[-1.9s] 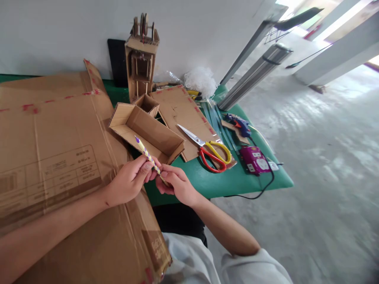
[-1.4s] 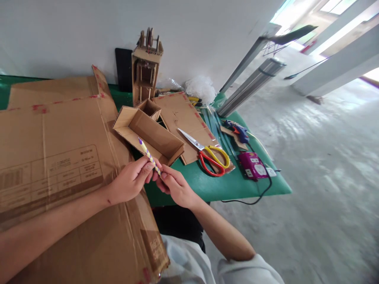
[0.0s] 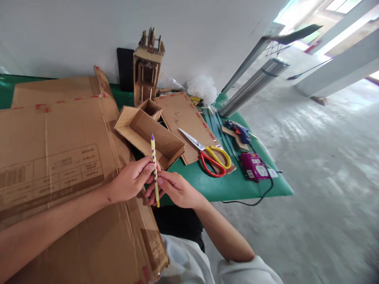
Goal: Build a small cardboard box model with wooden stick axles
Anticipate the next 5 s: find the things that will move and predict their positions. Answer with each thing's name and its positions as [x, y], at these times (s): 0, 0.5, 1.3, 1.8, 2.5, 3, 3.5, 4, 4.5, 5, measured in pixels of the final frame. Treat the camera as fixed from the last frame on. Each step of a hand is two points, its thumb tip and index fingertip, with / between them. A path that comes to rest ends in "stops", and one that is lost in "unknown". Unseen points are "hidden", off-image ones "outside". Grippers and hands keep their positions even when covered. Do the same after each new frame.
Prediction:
right hand: [156, 179]/[148, 189] [157, 179]/[148, 189] [158, 177]/[152, 186] [160, 175]/[156, 184] [159, 176]/[157, 183] [161, 177]/[155, 182] [160, 178]/[156, 183] [162, 180]/[155, 183] [160, 183]/[159, 186] [163, 186]/[156, 185]

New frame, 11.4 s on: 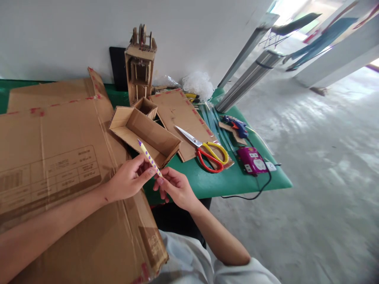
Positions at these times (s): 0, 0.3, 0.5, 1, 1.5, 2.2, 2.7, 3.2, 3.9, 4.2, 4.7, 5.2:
yellow pencil with purple dots: [152, 163] [150, 162] [150, 162] [146, 163] [154, 169] [155, 169] [151, 167] [151, 167] [139, 167] [141, 166] [142, 166] [144, 165]
long open cardboard tray: [145, 136] [145, 136] [145, 136] [145, 136] [145, 136] [145, 136] [145, 136] [145, 136] [153, 150] [164, 153] [172, 143] [172, 142]
left hand: [155, 169]/[154, 170] [157, 171]/[158, 169] [157, 170]/[158, 169] [157, 171]/[155, 171] [161, 176]/[154, 178] [161, 179]/[155, 179] [157, 173]/[156, 175] [156, 170]/[156, 169] [143, 167]/[143, 177] [144, 166]/[145, 175] [145, 165]/[147, 173] [148, 166]/[148, 175]
right hand: [158, 178]/[157, 180] [159, 178]/[154, 182] [158, 178]/[154, 181] [158, 176]/[159, 176] [160, 179]/[159, 182] [163, 184]/[162, 188] [187, 203]/[184, 208] [226, 214]/[218, 213] [182, 161]/[180, 155] [197, 161]/[196, 156] [208, 153]/[206, 150] [208, 151]/[206, 149]

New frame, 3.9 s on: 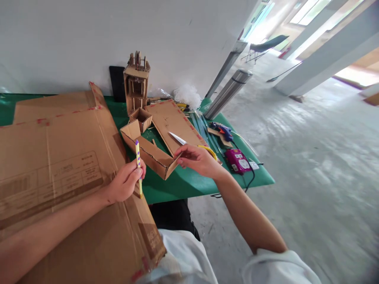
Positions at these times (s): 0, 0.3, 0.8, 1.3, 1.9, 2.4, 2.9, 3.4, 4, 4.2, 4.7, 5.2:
yellow pencil with purple dots: [139, 167] [140, 167] [141, 167] [142, 166] [145, 168] [145, 164] [150, 168] [170, 164] [148, 165] stops
long open cardboard tray: [150, 153] [159, 155] [165, 147] [165, 146] [160, 155] [156, 151] stops
left hand: [142, 167]/[142, 177] [142, 166]/[144, 175] [143, 166]/[145, 174] [146, 167]/[147, 175] [149, 170]/[147, 177] [152, 169]/[150, 170] [156, 175]/[152, 176] [151, 169]/[150, 166] [150, 168]/[158, 162] stops
right hand: [176, 161]/[174, 157] [188, 161]/[187, 158] [196, 154]/[195, 152] [197, 153]/[196, 151] [195, 153]/[192, 157] [189, 149]/[186, 145] [157, 175]/[151, 162] [166, 167]/[162, 162] [153, 171]/[145, 176] [153, 171]/[144, 173] [154, 170]/[145, 175] [154, 170]/[145, 171]

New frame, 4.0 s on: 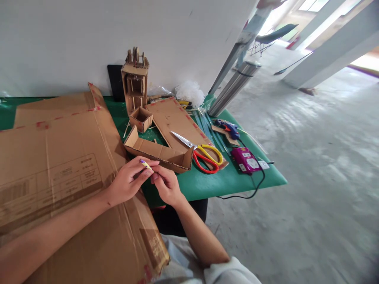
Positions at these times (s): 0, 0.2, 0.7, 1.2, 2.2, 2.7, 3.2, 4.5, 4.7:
right hand: [154, 174]/[146, 179] [154, 174]/[145, 176] [154, 173]/[146, 178] [155, 173]/[145, 174] [155, 170]/[145, 173] [155, 171]/[144, 171] [155, 171]/[145, 168] stops

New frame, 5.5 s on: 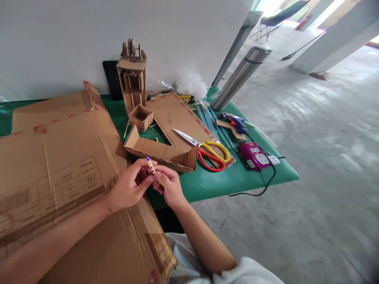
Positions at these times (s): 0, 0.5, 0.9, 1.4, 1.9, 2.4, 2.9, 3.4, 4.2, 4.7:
left hand: [154, 176]/[155, 166] [156, 177]/[156, 168] [155, 176]/[155, 169] [154, 176]/[154, 169] [154, 175]/[154, 168] [155, 175]/[154, 168] [153, 173]/[153, 166] [151, 171]/[150, 169] [149, 171]/[147, 173] [149, 172]/[146, 174]
right hand: [154, 172]/[147, 171] [155, 170]/[150, 174] [155, 171]/[149, 176] [156, 170]/[148, 176] [157, 170]/[147, 174] [156, 170]/[146, 174] [157, 172]/[147, 168] [154, 177]/[148, 162] [151, 179]/[145, 165] [155, 175]/[148, 167]

